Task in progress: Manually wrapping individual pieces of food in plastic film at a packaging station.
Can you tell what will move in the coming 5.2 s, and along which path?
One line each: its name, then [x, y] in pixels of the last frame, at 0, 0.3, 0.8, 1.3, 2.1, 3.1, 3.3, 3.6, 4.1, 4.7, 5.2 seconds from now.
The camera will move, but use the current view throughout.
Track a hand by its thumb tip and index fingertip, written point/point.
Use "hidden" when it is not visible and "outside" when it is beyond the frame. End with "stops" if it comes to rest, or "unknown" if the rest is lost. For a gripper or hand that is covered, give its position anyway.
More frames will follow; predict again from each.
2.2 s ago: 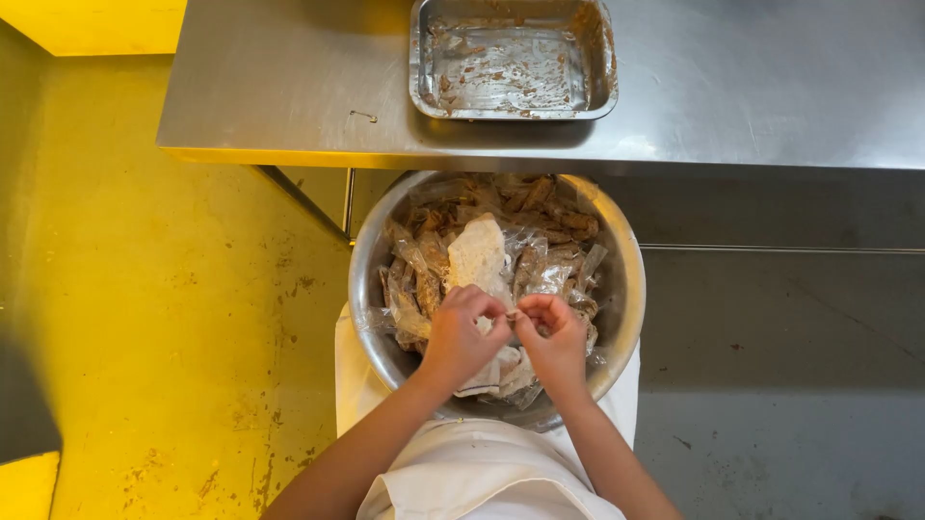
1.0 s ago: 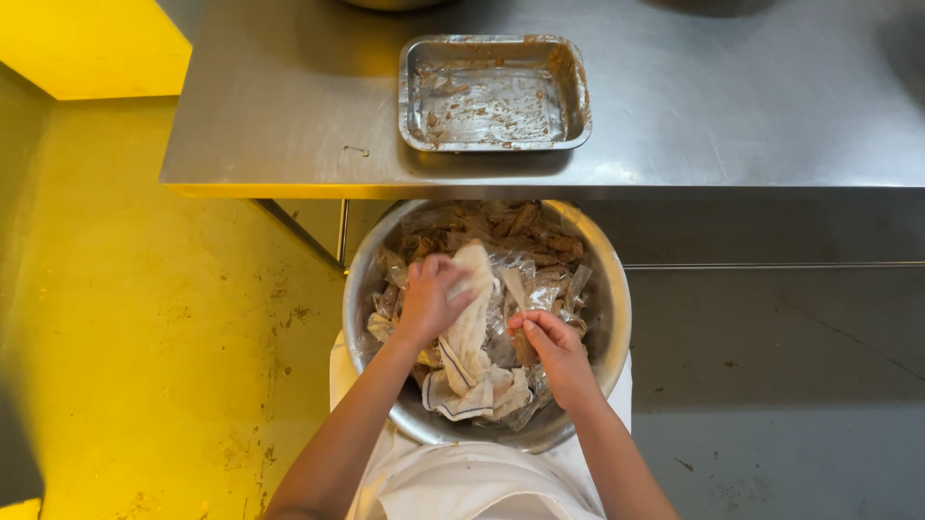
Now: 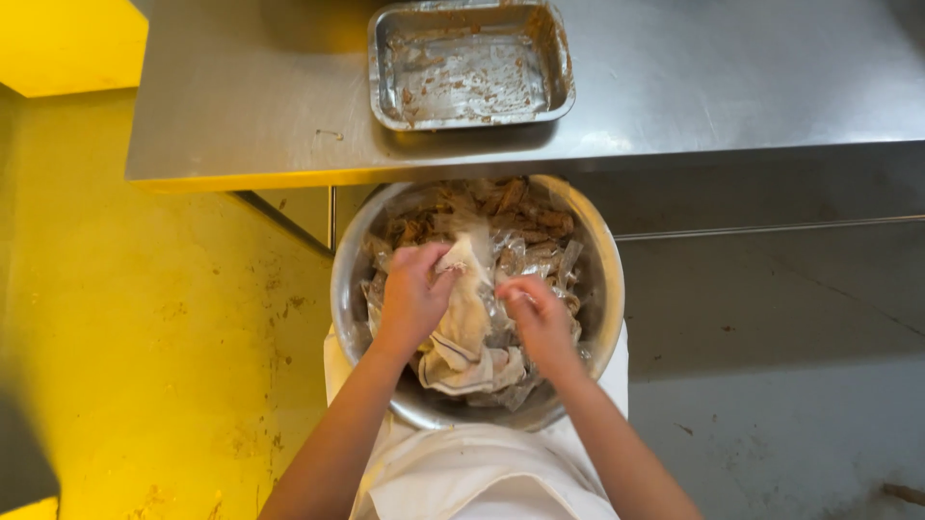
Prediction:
white cloth with dark stripe: [464, 321] [447, 290] stops
brown food piece in plastic film: [504, 300] [556, 269] hidden hidden hidden hidden hidden hidden hidden hidden hidden
brown food piece in plastic film: hidden hidden [556, 281] [489, 318] [503, 298] [589, 283] [517, 276] [493, 306] [480, 323] [504, 283] [501, 315]
left hand: [458, 275]/[454, 254] [505, 301]/[517, 274] [512, 279]/[512, 266] [483, 236]/[490, 251] [500, 307]/[504, 276] [423, 211]/[446, 138] [515, 283]/[523, 282] [480, 291]/[486, 305] [319, 166]/[322, 139] [405, 220]/[413, 218] [340, 232]/[342, 221]
right hand: [512, 293]/[496, 292] [570, 269]/[569, 264] [563, 280]/[554, 277] [501, 285]/[484, 286] [488, 294]/[480, 309] [585, 295]/[571, 296] [520, 284]/[515, 277] [497, 285]/[499, 296] [494, 308]/[490, 305] [529, 267]/[522, 270] [523, 294]/[516, 297]

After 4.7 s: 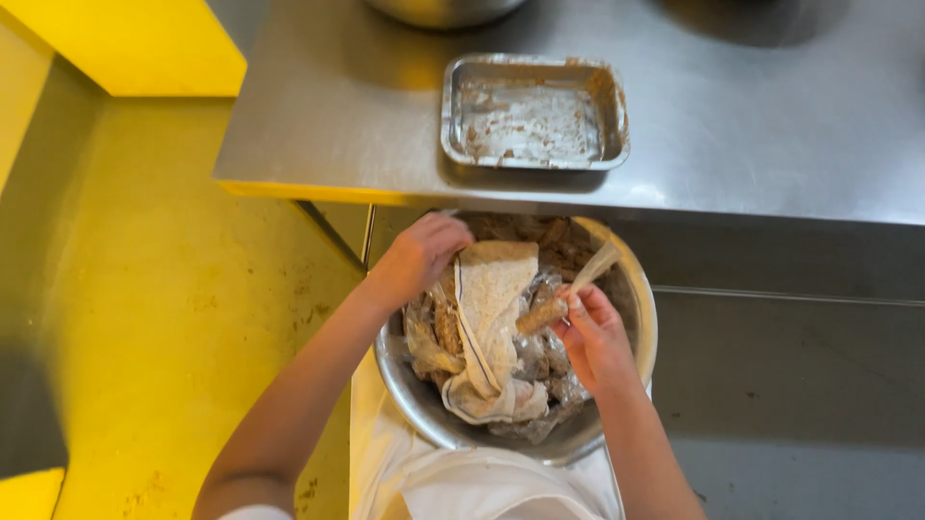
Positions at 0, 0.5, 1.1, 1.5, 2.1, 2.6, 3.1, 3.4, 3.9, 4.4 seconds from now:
white cloth with dark stripe: [491, 332] [491, 332] [491, 332] [491, 332] [491, 332] [491, 332] [486, 332] [497, 327] [513, 353] [509, 379]
brown food piece in plastic film: [548, 312] [539, 343] [525, 331] [513, 353] [507, 365] [515, 360] [533, 362] [532, 344] [508, 348] hidden
left hand: [460, 242]/[469, 241] [394, 246]/[398, 236] [519, 335]/[521, 332] [506, 355]/[504, 356] [500, 361]/[504, 360] [504, 356]/[506, 354] [493, 347]/[493, 325] [531, 357]/[527, 323] [495, 325]/[495, 329] [496, 178]/[508, 145]
right hand: [574, 299]/[566, 301] [563, 325]/[556, 327] [530, 332]/[524, 328] [519, 354]/[521, 346] [511, 363]/[510, 361] [525, 358]/[511, 356] [545, 343]/[534, 344] [532, 344]/[524, 344] [509, 358]/[500, 360] [594, 271]/[607, 264]

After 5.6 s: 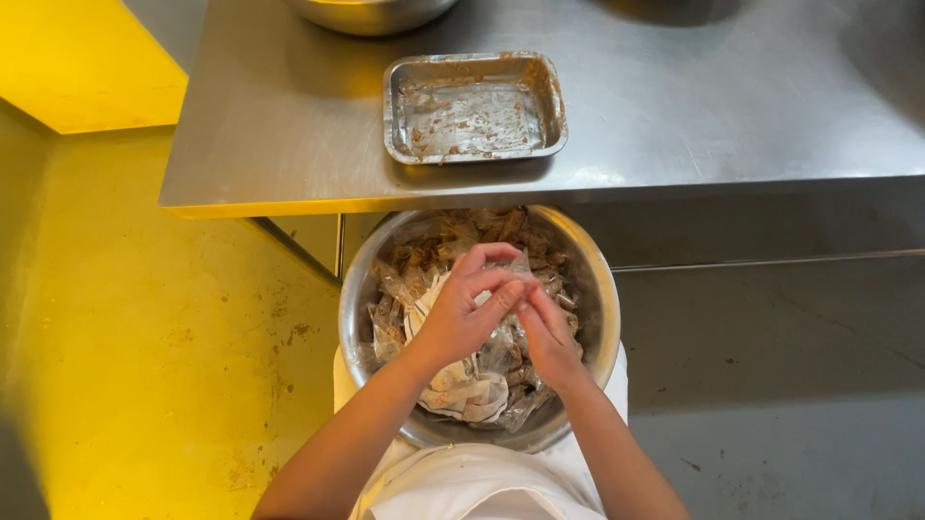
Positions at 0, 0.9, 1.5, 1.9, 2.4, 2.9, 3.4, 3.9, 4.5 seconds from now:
white cloth with dark stripe: [460, 370] [460, 370] [460, 370] [460, 370] [449, 356] [449, 316] [449, 316] [449, 316] [469, 349]
brown food piece in plastic film: [519, 289] [493, 313] [502, 330] [478, 333] [513, 328] [506, 325] [496, 350] [499, 349] [524, 349]
left hand: [522, 284]/[532, 288] [465, 263]/[475, 290] [466, 296]/[474, 321] [492, 289]/[503, 288] [460, 300]/[459, 294] [502, 326]/[504, 323] [493, 344]/[491, 344] [492, 352]/[500, 348] [482, 322]/[485, 318]
right hand: [517, 298]/[494, 286] [500, 310]/[489, 328] [511, 301]/[504, 307] [494, 312]/[490, 314] [532, 303]/[524, 311] [511, 326]/[501, 323] [498, 343]/[504, 341] [498, 345]/[498, 341] [527, 333]/[513, 337]

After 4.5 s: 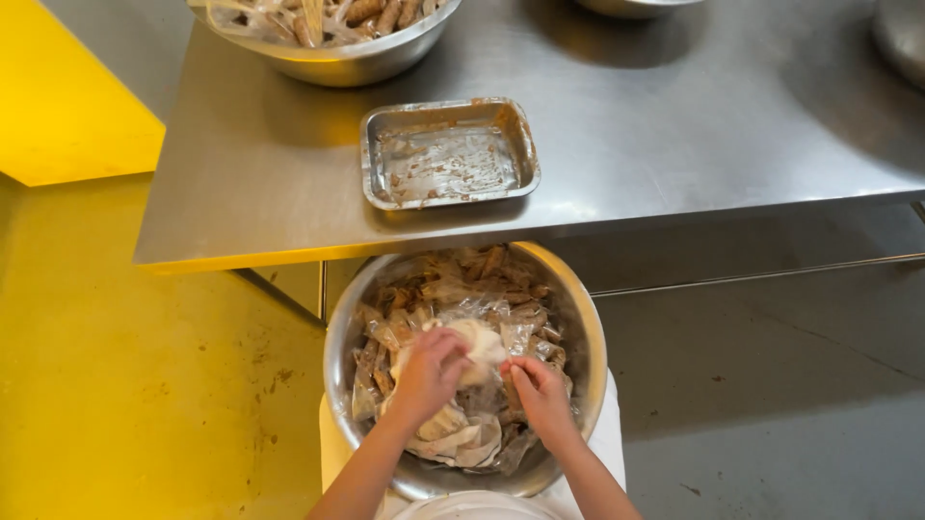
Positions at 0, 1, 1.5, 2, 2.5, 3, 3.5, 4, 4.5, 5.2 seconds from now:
white cloth with dark stripe: [457, 390] [453, 388] [438, 397] stops
brown food piece in plastic film: [512, 384] [496, 359] hidden hidden hidden hidden hidden hidden hidden hidden
brown food piece in plastic film: hidden hidden hidden [491, 368] [535, 330] [492, 387] [493, 346] [479, 348] [471, 361] [466, 364]
left hand: [468, 360]/[471, 355] [457, 328]/[437, 290] [434, 187]/[433, 137] [509, 300]/[521, 310] [530, 339]/[518, 296] [452, 276]/[467, 305] [491, 333]/[508, 331] [477, 334]/[494, 355] [425, 319]/[435, 351] [454, 322]/[463, 342]
right hand: [514, 368]/[500, 372] [506, 352]/[491, 347] [534, 331]/[525, 324] [505, 328]/[492, 324] [536, 314]/[518, 316] [495, 364]/[487, 374] [487, 351]/[469, 336] [477, 354]/[449, 339] [481, 362]/[472, 384] [483, 348]/[483, 345]

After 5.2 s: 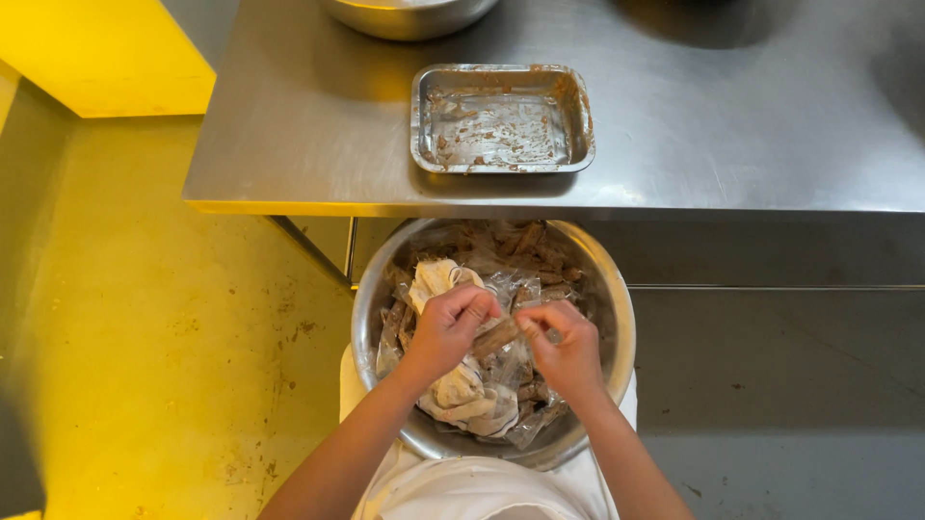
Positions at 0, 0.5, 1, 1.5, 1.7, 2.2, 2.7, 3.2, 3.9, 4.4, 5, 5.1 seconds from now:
white cloth with dark stripe: [457, 368] [457, 368] [457, 368] [457, 368] [457, 368] [515, 345] [502, 333] [475, 354] stops
brown food piece in plastic film: [497, 335] [516, 347] [509, 379] [529, 374] [521, 380] [534, 350] [498, 367] [532, 335] hidden hidden hidden hidden
brown food piece in plastic film: hidden hidden hidden hidden hidden hidden hidden hidden [580, 325] [507, 371] [518, 363] [523, 383]
left hand: [491, 292]/[498, 313] [507, 343]/[510, 340] [505, 369]/[507, 373] [525, 375]/[534, 370] [519, 352]/[524, 353] [526, 353]/[527, 347] [496, 342]/[498, 366] [532, 371]/[534, 307] [581, 336]/[588, 336] [481, 258]/[494, 284] [514, 355]/[532, 336] [513, 361]/[529, 346]
right hand: [515, 321]/[515, 318] [514, 349]/[506, 344] [511, 373]/[520, 372] [519, 371]/[509, 367] [525, 363]/[515, 370] [528, 350]/[528, 365] [492, 378]/[485, 388] [534, 328]/[517, 326] [605, 316]/[582, 306] [517, 345]/[508, 363] [511, 362]/[501, 361] [515, 369]/[509, 376]

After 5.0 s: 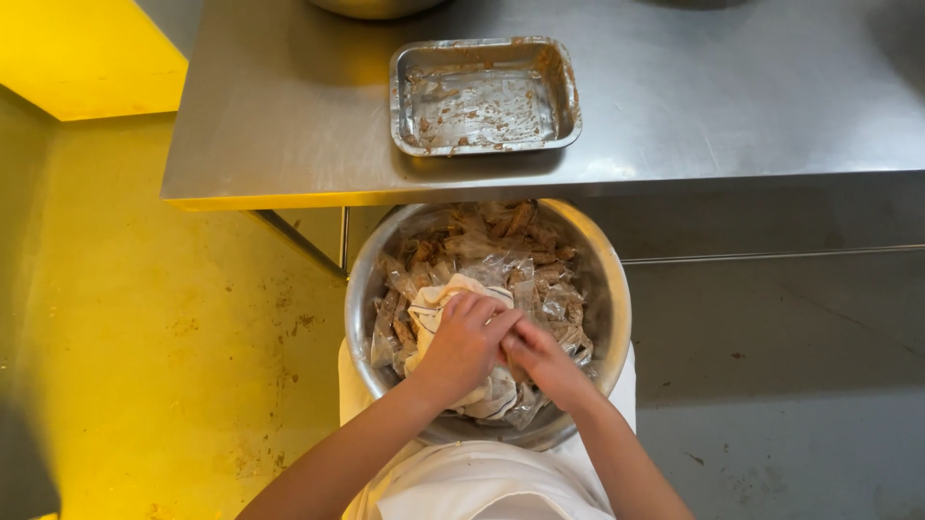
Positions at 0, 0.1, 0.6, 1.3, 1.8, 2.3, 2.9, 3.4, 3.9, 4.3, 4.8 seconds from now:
white cloth with dark stripe: [448, 325] [448, 325] [448, 325] [448, 325] [448, 325] [448, 325] [448, 325] [448, 325] [448, 325] [448, 325] [479, 354]
brown food piece in plastic film: [509, 344] [516, 364] [524, 342] [654, 334] [523, 297] [501, 308] [495, 344] [492, 345] [491, 337] [506, 335] [512, 332]
left hand: [504, 336]/[522, 316] [505, 342]/[520, 326] [503, 354]/[511, 342] [464, 155]/[477, 145] [517, 298]/[529, 303] [507, 288]/[513, 288] [489, 345]/[486, 340] [484, 343]/[487, 340] [484, 341]/[485, 339] [499, 335]/[504, 333] [504, 338]/[504, 311]
right hand: [502, 343]/[492, 343] [507, 350]/[501, 357] [530, 343]/[528, 357] [660, 316]/[637, 333] [515, 299]/[522, 307] [504, 308]/[504, 303] [498, 344]/[497, 328] [493, 348]/[492, 334] [491, 343]/[493, 334] [509, 335]/[496, 333] [513, 330]/[504, 335]

